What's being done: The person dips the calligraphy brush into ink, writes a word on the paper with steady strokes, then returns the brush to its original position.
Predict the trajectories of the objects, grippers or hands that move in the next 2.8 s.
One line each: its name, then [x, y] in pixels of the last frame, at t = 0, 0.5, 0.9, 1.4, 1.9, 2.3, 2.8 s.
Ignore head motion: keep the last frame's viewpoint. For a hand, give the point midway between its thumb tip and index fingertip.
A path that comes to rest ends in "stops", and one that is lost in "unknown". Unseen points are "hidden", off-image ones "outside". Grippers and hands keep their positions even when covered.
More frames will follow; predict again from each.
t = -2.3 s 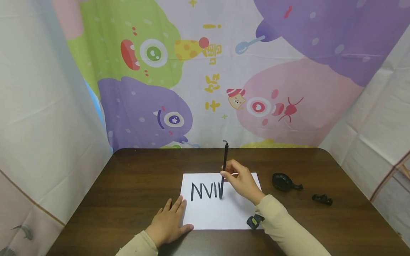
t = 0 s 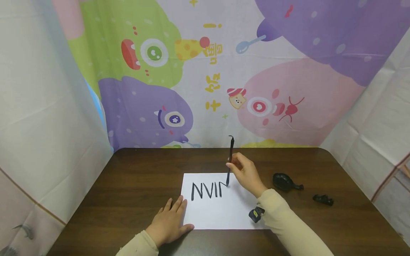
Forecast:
black calligraphy brush: [230, 161] [227, 165] [222, 168] [220, 168] [233, 157] [239, 156] [242, 158]
right hand: [225, 161] [222, 165] [218, 167] [216, 167] [228, 157] [234, 156] [236, 158]

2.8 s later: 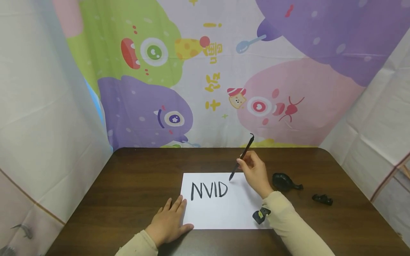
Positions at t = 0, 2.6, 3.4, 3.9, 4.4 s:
black calligraphy brush: [242, 158] [237, 168] [237, 169] [241, 164] [247, 158]
right hand: [236, 158] [232, 168] [232, 170] [236, 164] [241, 158]

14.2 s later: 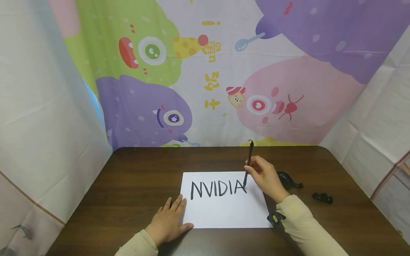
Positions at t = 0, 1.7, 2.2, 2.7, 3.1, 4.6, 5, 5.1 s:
black calligraphy brush: [249, 164] [263, 153] [279, 148] [298, 144] [312, 144] [324, 182] [321, 184] [321, 185]
right hand: [242, 164] [256, 151] [271, 144] [290, 140] [303, 142] [316, 170] [314, 172] [313, 172]

